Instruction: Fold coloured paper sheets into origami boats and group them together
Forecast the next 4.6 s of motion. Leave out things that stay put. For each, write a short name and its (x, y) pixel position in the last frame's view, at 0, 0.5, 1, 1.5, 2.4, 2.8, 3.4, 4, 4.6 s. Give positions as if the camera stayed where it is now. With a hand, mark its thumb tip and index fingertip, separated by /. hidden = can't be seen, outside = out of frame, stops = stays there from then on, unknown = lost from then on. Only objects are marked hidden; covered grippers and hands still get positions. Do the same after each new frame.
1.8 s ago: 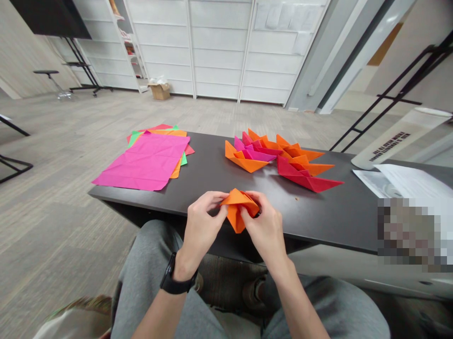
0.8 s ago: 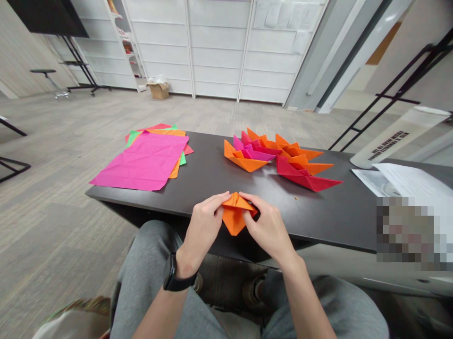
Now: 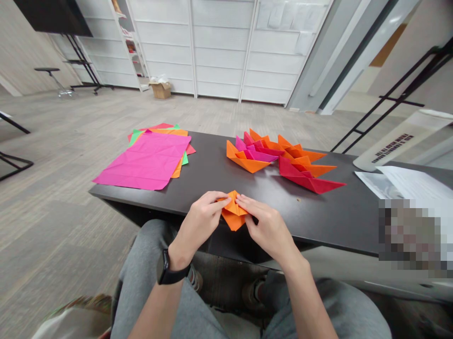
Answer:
orange origami paper boat: (234, 210) (234, 208) (234, 205) (235, 206) (236, 210) (239, 209) (240, 216) (240, 223) (244, 215)
left hand: (220, 204)/(234, 202) (217, 227)/(237, 216) (219, 242)/(237, 223) (220, 243)/(237, 224) (226, 216)/(231, 201) (229, 209)/(233, 200) (228, 202)/(232, 202) (226, 208)/(223, 200) (217, 198)/(221, 208)
right hand: (248, 213)/(232, 200) (249, 223)/(230, 202) (248, 239)/(229, 214) (243, 238)/(229, 226) (248, 214)/(241, 208) (254, 201)/(246, 197) (258, 208)/(247, 204) (259, 207)/(248, 206) (266, 197)/(266, 198)

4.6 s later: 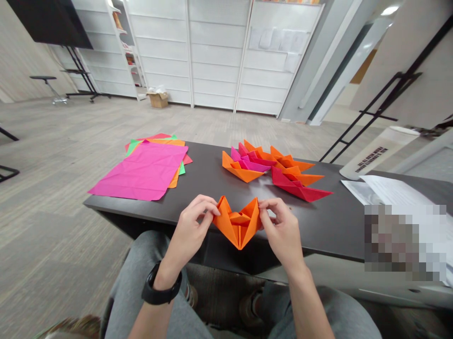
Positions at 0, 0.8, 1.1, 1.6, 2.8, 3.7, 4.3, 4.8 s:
orange origami paper boat: (239, 224) (234, 214) (234, 210) (237, 208) (237, 218) (241, 223) (243, 225) (240, 221)
left hand: (213, 209)/(217, 218) (207, 206)/(213, 214) (213, 205)/(213, 203) (214, 205)/(208, 198) (225, 218)/(222, 192) (230, 232)/(232, 238) (234, 236)/(239, 230) (217, 216)/(221, 223)
right hand: (259, 206)/(259, 208) (253, 204)/(253, 206) (253, 203)/(252, 205) (257, 204)/(259, 198) (246, 212)/(241, 214) (252, 219)/(242, 218) (252, 216)/(244, 217) (249, 225)/(248, 219)

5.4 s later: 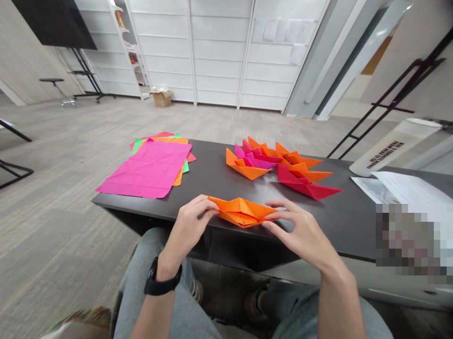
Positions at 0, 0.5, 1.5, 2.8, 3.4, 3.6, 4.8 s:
orange origami paper boat: (242, 212) (245, 219) (240, 208) (237, 200) (235, 201) (234, 199) (232, 179)
left hand: (215, 209)/(218, 215) (221, 219)/(228, 227) (224, 214)/(208, 204) (225, 205)/(200, 179) (226, 204)/(219, 196) (222, 200)/(219, 200) (213, 180)/(202, 160)
right hand: (266, 220)/(264, 220) (255, 214)/(250, 219) (257, 213)/(270, 218) (257, 202)/(260, 197) (241, 204)/(240, 199) (248, 203)/(247, 199) (251, 187)/(256, 173)

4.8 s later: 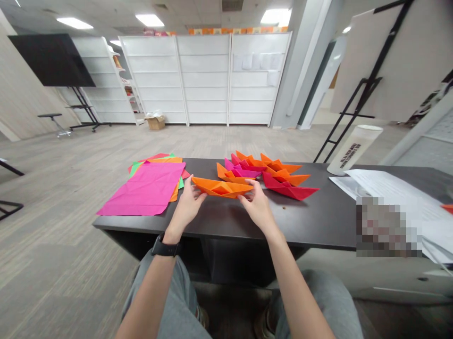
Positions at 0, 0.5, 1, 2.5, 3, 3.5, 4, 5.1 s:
pink paper sheet: (147, 187) (147, 187) (147, 187) (146, 212) (189, 247) (218, 253) (225, 249) (222, 245)
left hand: (206, 192)/(195, 175) (207, 191)/(209, 176) (210, 189)/(208, 173) (132, 257)/(154, 231) (170, 313)/(204, 268) (208, 247)/(216, 232) (190, 242)/(205, 232) (191, 238)/(201, 233)
right hand: (240, 194)/(243, 181) (237, 196)/(236, 188) (236, 195)/(238, 185) (237, 200)/(233, 195) (247, 247)/(217, 232) (249, 248)/(233, 238) (259, 247)/(245, 230) (259, 248)/(246, 232)

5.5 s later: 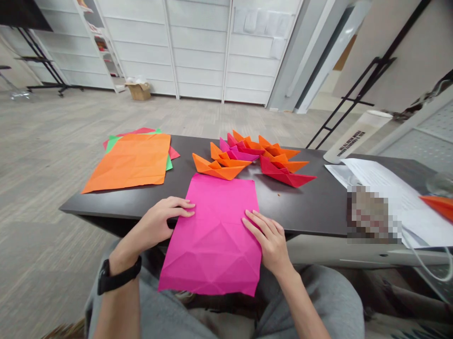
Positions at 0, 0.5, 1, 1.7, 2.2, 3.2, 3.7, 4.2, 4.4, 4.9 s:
pink paper sheet: (218, 229) (219, 233) (216, 238) (218, 234) (222, 204) (217, 206) (216, 206) (219, 200) stops
left hand: (187, 223)/(195, 216) (185, 229)/(199, 217) (181, 224)/(196, 216) (180, 221)/(194, 219) (186, 214)/(188, 217) (195, 218)/(206, 205) (199, 226)/(214, 215) (202, 234)/(213, 211) (204, 236)/(213, 212) (209, 230)/(220, 214)
right hand: (258, 232)/(243, 218) (259, 234)/(239, 219) (252, 239)/(233, 220) (253, 233)/(238, 222) (252, 219)/(250, 218) (252, 218)/(243, 209) (250, 216)/(244, 211) (216, 243)/(210, 213) (231, 240)/(224, 212) (248, 232)/(242, 217)

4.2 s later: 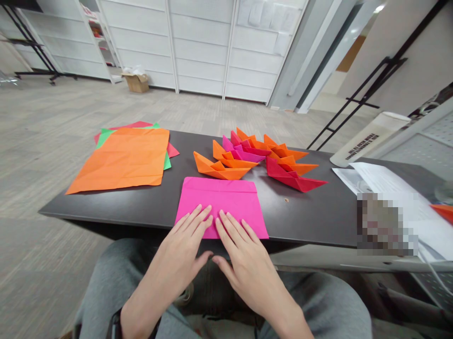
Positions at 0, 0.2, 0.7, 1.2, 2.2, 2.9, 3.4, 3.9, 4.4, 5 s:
pink paper sheet: (221, 206) (220, 207) (219, 205) (226, 237) (219, 230) (219, 231) (224, 213) (220, 209) (221, 206) (222, 206)
left hand: (202, 244)/(214, 219) (204, 246)/(215, 219) (210, 240)/(222, 222) (199, 251)/(211, 256) (190, 235)/(203, 228) (190, 237)/(203, 229) (197, 224)/(198, 218) (198, 216)/(195, 193) (214, 244)/(225, 225) (212, 243)/(226, 222)
right hand: (218, 255)/(212, 221) (234, 252)/(227, 220) (254, 244)/(247, 226) (241, 226)/(230, 218) (258, 238)/(234, 228) (246, 240)/(232, 226) (246, 226)/(240, 231) (245, 217)/(248, 200) (244, 223)/(232, 211) (241, 260)/(233, 222)

